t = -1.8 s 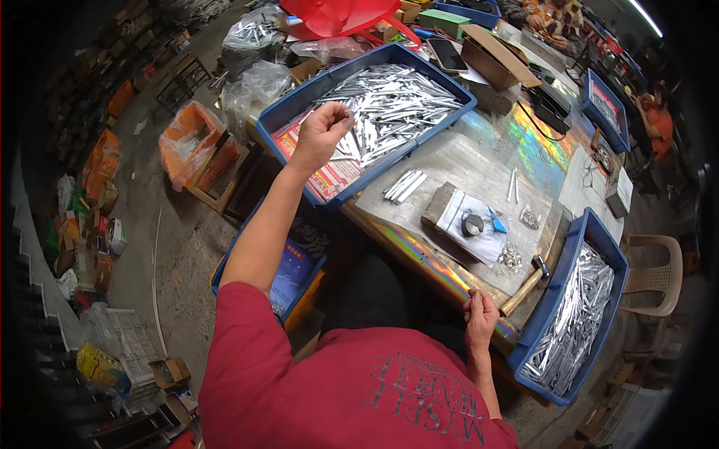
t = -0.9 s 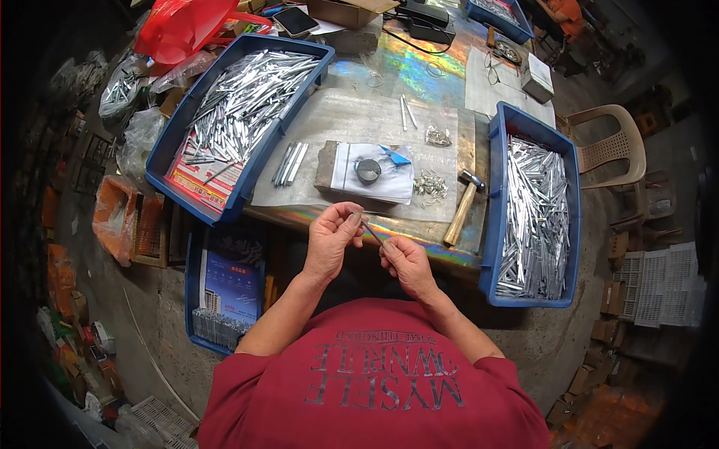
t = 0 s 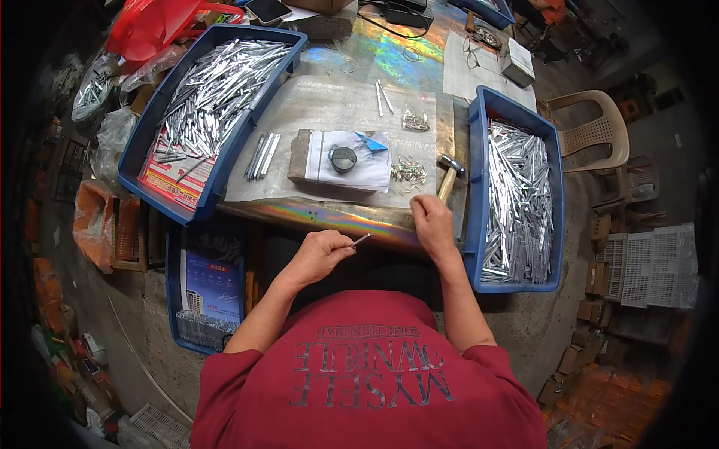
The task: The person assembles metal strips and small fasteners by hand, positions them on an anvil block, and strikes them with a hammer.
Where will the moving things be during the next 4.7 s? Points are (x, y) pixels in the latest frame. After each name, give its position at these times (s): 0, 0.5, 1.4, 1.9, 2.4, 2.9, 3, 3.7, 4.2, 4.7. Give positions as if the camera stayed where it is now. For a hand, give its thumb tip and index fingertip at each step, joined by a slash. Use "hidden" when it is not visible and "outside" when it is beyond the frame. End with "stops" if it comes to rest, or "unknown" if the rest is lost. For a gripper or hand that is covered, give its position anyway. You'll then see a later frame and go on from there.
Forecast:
silver metal strip: (359, 240) (355, 235) (352, 233) (338, 210) (339, 214) (340, 216) (339, 216) (315, 176) (315, 141) (316, 142)
small metal fastener: hidden hidden hidden (391, 209) (363, 234) (363, 233) (364, 234) (374, 221) (380, 226) (380, 228)
left hand: (353, 253)/(352, 249) (351, 253)/(353, 247) (352, 249)/(356, 247) (347, 226)/(352, 222) (344, 213)/(348, 217) (345, 217)/(351, 216) (346, 218)/(350, 217) (329, 177)/(332, 180) (331, 144)/(333, 147) (331, 146)/(332, 147)
right hand: (412, 202)/(416, 205) (410, 191)/(412, 190) (411, 193)/(414, 191) (395, 212)/(393, 210) (364, 236)/(367, 222) (364, 234)/(369, 222) (365, 234)/(371, 221) (369, 224)/(372, 206) (377, 230)/(373, 219) (377, 231)/(374, 219)

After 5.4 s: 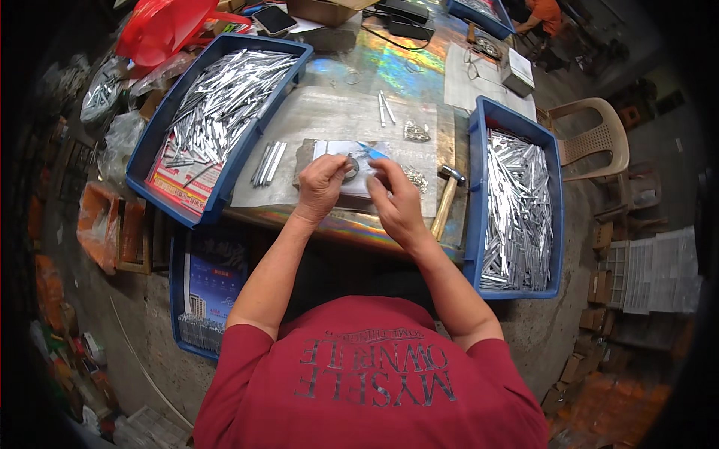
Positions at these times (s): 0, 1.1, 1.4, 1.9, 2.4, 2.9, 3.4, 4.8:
wooden-handled hammer: (445, 203) (445, 203) (451, 190) (450, 200) (383, 179) (389, 166) (408, 172) (448, 206)
silver metal strip: (349, 164) (349, 175) (348, 176) (353, 176) (359, 178) (360, 176) (359, 177) (347, 167)
right hand: (371, 179)/(374, 165) (365, 196)/(368, 176) (433, 206)/(443, 194) (440, 209)/(443, 205) (403, 210)/(404, 175) (409, 197)/(407, 158) (417, 206)/(422, 167) (446, 211)/(442, 204)

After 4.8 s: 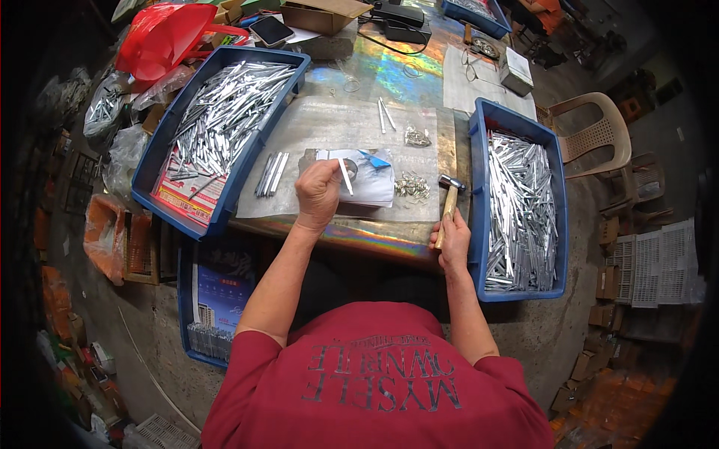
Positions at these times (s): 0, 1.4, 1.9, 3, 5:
silver metal strip: (346, 176) (317, 174) (313, 184) (378, 239) hidden
left hand: (342, 165)/(342, 164) (329, 168)/(335, 173) (325, 184)/(330, 189) (370, 245)/(371, 238) (211, 173)/(211, 165)
right hand: (447, 215)/(443, 208) (439, 219)/(442, 207) (427, 223)/(431, 217) (388, 229)/(387, 239) (389, 247)/(381, 251)

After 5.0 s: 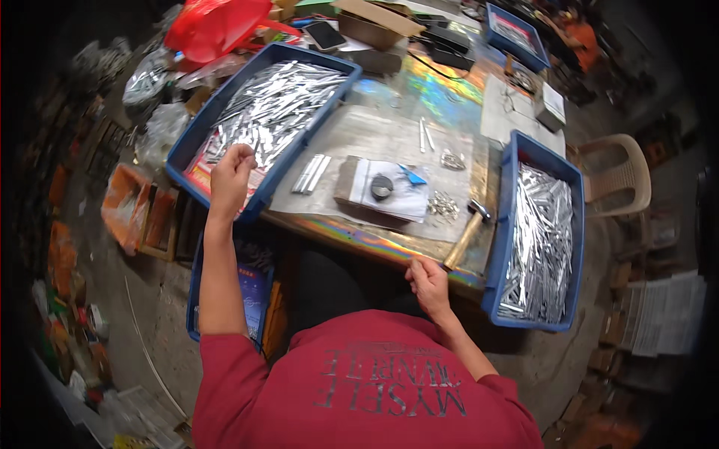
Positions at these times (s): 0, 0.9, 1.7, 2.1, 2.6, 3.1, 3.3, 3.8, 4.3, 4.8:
silver metal strip: hidden (399, 236) (387, 234) (387, 236) (388, 238) (385, 233) (385, 234) (385, 235) (383, 233) (355, 184)
small metal fastener: hidden hidden hidden hidden (446, 217) (408, 251) (403, 253) (403, 254) (404, 251) (412, 246)
left hand: (252, 161)/(253, 154) (403, 247)/(408, 244) (395, 241)/(393, 246) unknown
right hand: (414, 261)/(406, 264) (410, 257)/(403, 268) (451, 220)/(453, 221) (438, 223)/(442, 222) (448, 220)/(450, 216) (412, 252)/(416, 244) (406, 255)/(411, 246) (406, 256)/(411, 247) (407, 252)/(414, 245) (408, 248)/(409, 235)

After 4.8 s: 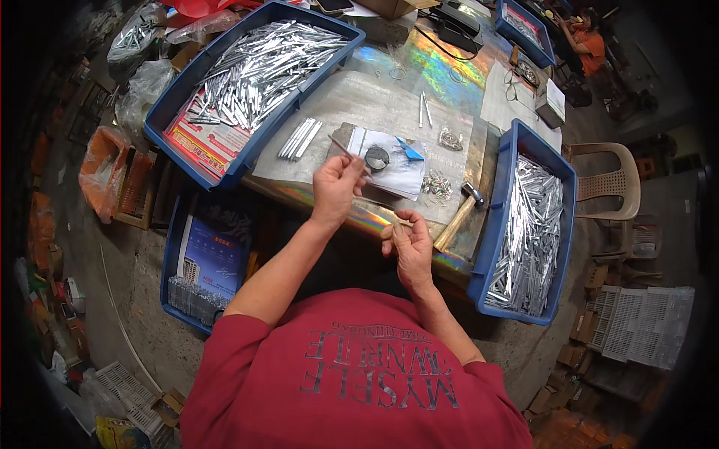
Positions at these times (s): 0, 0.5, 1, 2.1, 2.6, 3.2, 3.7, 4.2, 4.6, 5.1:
wooden-handled hammer: (458, 217) (458, 217) (458, 217) (465, 200) (472, 210) (430, 162) (420, 170) (470, 213) (463, 220) (463, 222)
silver metal strip: (347, 153) (351, 137) (377, 147) (384, 167) (384, 168) (385, 168) (385, 173) (377, 153) (358, 148) (393, 227)
small metal fastener: (402, 222) (406, 230) (416, 202) hidden hidden hidden hidden hidden hidden hidden
left hand: (362, 159)/(363, 167) (364, 143)/(365, 146) (378, 152)/(374, 148) (381, 157)/(379, 151) (382, 157)/(378, 152) (381, 159)/(380, 155) (382, 156)/(380, 153) (374, 141)/(374, 138) (374, 148)/(373, 153) (392, 219)/(394, 215)
right hand: (399, 224)/(399, 211) (402, 231)/(400, 221) (418, 205)/(416, 197) (447, 198)/(463, 183) (463, 215)/(463, 211) (435, 197)/(437, 161) (431, 200)/(435, 167) (469, 216)/(474, 202) (459, 230)/(469, 220) (397, 231)/(403, 213)

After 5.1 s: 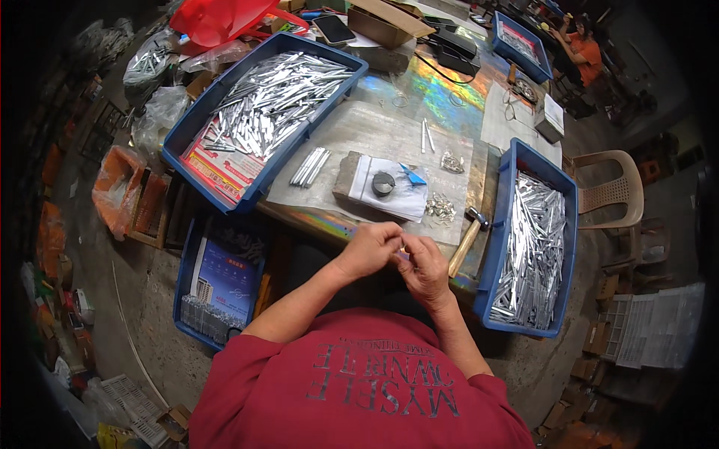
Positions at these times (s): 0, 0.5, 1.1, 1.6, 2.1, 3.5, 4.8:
silver metal strip: (400, 249) (411, 253) (320, 168) stops
left hand: (399, 241)/(400, 238) (405, 255)/(403, 250) (322, 185)/(318, 183) (298, 164)/(293, 163) (253, 186)/(252, 182) (234, 191)/(230, 186) (395, 238)/(398, 236)
right hand: (403, 253)/(408, 235) (422, 246)/(420, 247) (424, 249)/(419, 241) (427, 250)/(419, 246) unknown

